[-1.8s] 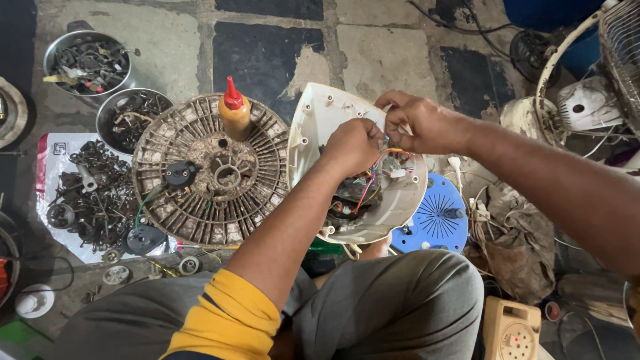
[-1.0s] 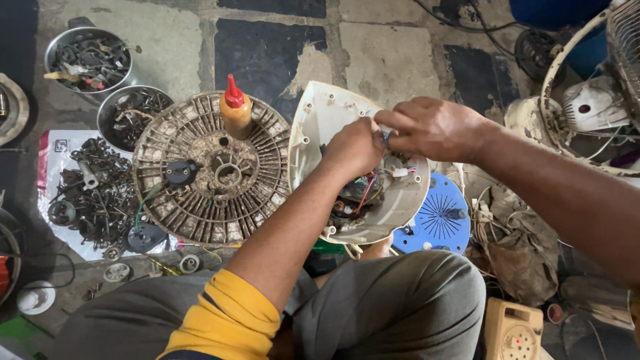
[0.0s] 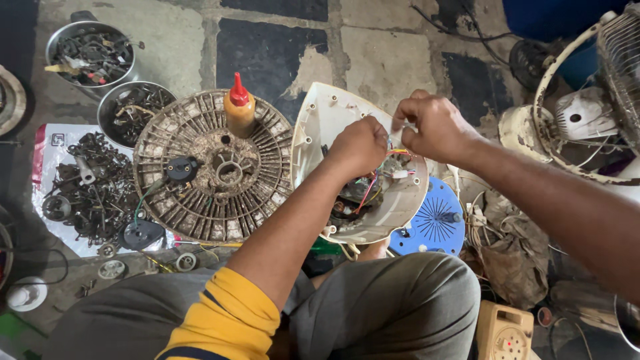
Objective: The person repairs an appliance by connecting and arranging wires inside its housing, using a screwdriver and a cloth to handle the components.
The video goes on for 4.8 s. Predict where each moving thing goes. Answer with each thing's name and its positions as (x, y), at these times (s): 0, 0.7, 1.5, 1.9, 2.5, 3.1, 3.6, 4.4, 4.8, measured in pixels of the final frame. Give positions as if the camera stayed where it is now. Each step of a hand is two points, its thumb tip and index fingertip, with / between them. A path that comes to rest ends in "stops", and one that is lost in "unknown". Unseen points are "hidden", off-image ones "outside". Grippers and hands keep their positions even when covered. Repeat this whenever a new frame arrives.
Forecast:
bunch of thin coloured wires: (390, 155) (402, 161) (402, 163) stops
left hand: (385, 136)/(381, 135) (392, 156)/(388, 153) (400, 162)/(404, 154) (404, 157)/(400, 153) (403, 157)/(405, 152) (403, 158)/(406, 151) (401, 162)/(401, 153) (405, 157)/(405, 151) (403, 156)/(402, 148)
right hand: (409, 132)/(399, 127) (427, 166)/(428, 160) (415, 167)/(419, 162) (416, 172)/(419, 166) (408, 159)/(407, 167) (414, 159)/(410, 168) (413, 168)/(419, 163) (411, 163)/(412, 164) (409, 170)/(411, 159)

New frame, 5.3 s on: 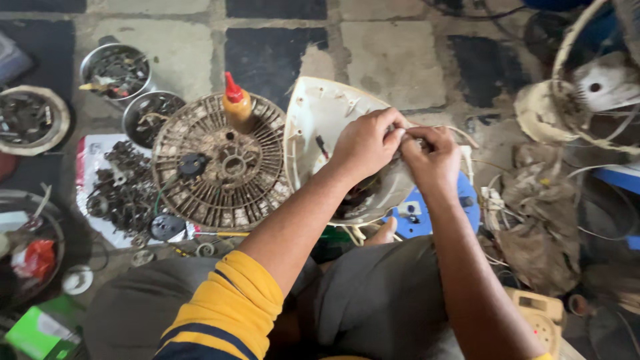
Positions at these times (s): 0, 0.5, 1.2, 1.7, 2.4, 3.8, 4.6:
cream plastic mixer housing: (348, 152) (346, 152) (346, 152) (347, 152) (346, 149) (360, 145) (361, 144)
bunch of thin coloured wires: (402, 142) (387, 145) (391, 141) (400, 152) (400, 147) (417, 138) (413, 145)
left hand: (402, 129)/(398, 125) (377, 103)/(372, 101) (368, 137)/(376, 132) (390, 138)/(400, 120) (397, 139)/(393, 128) (403, 140)/(405, 131) (403, 143)/(404, 128)
right hand: (408, 137)/(410, 130) (404, 145)/(407, 146) (409, 147)/(411, 141) (411, 151)/(412, 144) (408, 154)/(403, 147) (431, 136)/(433, 135) (423, 149)/(425, 145)

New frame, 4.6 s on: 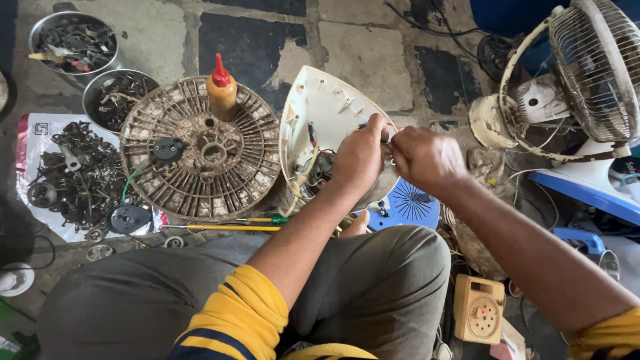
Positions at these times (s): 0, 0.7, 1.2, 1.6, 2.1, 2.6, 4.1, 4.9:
cream plastic mixer housing: (337, 140) (334, 142) (332, 145) (330, 149) (329, 141) (325, 135) (332, 129) (334, 126)
bunch of thin coloured wires: (387, 143) (383, 140) (380, 149) (369, 144) (361, 132) (361, 129) (371, 126) (371, 125)
left hand: (377, 141)/(380, 126) (376, 119)/(380, 114) (379, 129)/(373, 125) (372, 134)/(364, 127) (351, 116)/(347, 119) (350, 116)/(347, 120) (362, 121)/(359, 119) (360, 120)/(361, 119)
right hand: (396, 148)/(398, 144) (391, 141)/(396, 142) (410, 133)/(408, 130) (400, 125)/(398, 120) (379, 122)/(371, 114) (366, 123)/(362, 114) (370, 118)/(372, 116) (375, 119)/(370, 115)

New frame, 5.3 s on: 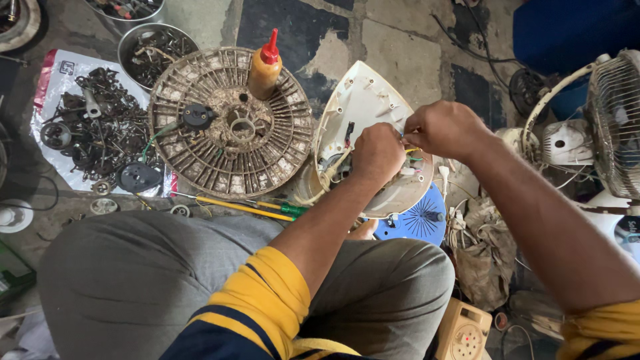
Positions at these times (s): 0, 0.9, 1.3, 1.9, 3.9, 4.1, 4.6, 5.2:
cream plastic mixer housing: (372, 140) (373, 140) (373, 140) (371, 139) (387, 180) stops
bunch of thin coloured wires: (409, 148) (410, 150) (409, 151) (408, 150) (392, 176) stops
left hand: (401, 141)/(397, 144) (404, 144)/(400, 145) (399, 143)/(397, 145) (400, 145)/(398, 145) (208, 212)/(225, 192) (208, 206)/(226, 187) (208, 204)/(224, 193) (221, 222)/(234, 214)
right hand: (409, 142)/(411, 135) (427, 144)/(418, 136) (410, 141)/(417, 138) (414, 148)/(414, 139) outside outside outside outside

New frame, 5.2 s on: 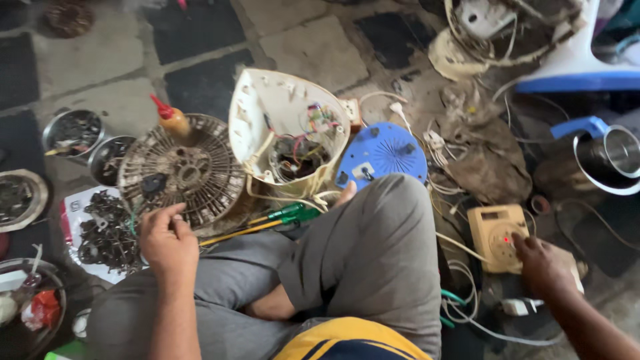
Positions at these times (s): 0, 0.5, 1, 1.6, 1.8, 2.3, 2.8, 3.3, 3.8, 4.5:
cream plastic mixer housing: (289, 130) (289, 130) (282, 126) (278, 124) (278, 125) (276, 127) (275, 125) (274, 124) (271, 123) (267, 120)
left hand: (178, 218)/(182, 207) (219, 144)/(223, 148) (217, 135)/(226, 147) (215, 138)/(222, 148) stops
right hand: (527, 260)/(514, 234) (368, 118)/(361, 117) (336, 115)/(329, 122) (337, 122)/(332, 124) (336, 119)/(333, 124) (334, 119)/(331, 126) (332, 119)/(329, 128) (333, 119)/(329, 126) (334, 121)/(331, 127) (331, 134)/(326, 124)

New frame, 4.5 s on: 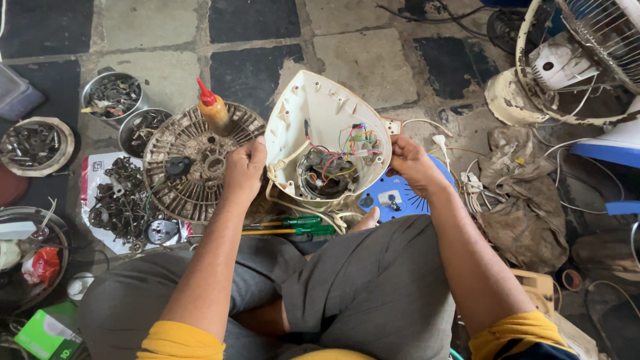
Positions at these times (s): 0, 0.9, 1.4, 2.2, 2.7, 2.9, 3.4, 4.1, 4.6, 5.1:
cream plastic mixer housing: (327, 140) (331, 142) (336, 143) (405, 158) stops
mixer plug with cream cord: hidden hidden hidden (612, 353) (586, 319) (598, 312) (590, 309) (559, 293) (552, 218) hidden
left hand: (263, 141)/(271, 148) (265, 142)/(272, 152) (264, 140)/(271, 148) (242, 197)/(245, 186) (206, 214)/(202, 203) (206, 216)/(204, 205) (511, 330)/(516, 324) (444, 283)/(461, 273) (343, 264)/(328, 252) (324, 258)/(310, 252)
right hand: (382, 157)/(379, 145) (392, 141)/(382, 143) (392, 141)/(387, 140) (567, 335)/(578, 321) (556, 324)/(550, 300) (559, 321)/(554, 295) (549, 326)/(548, 300) (531, 289)/(534, 272) (540, 195)/(562, 165) (411, 190)/(403, 169)

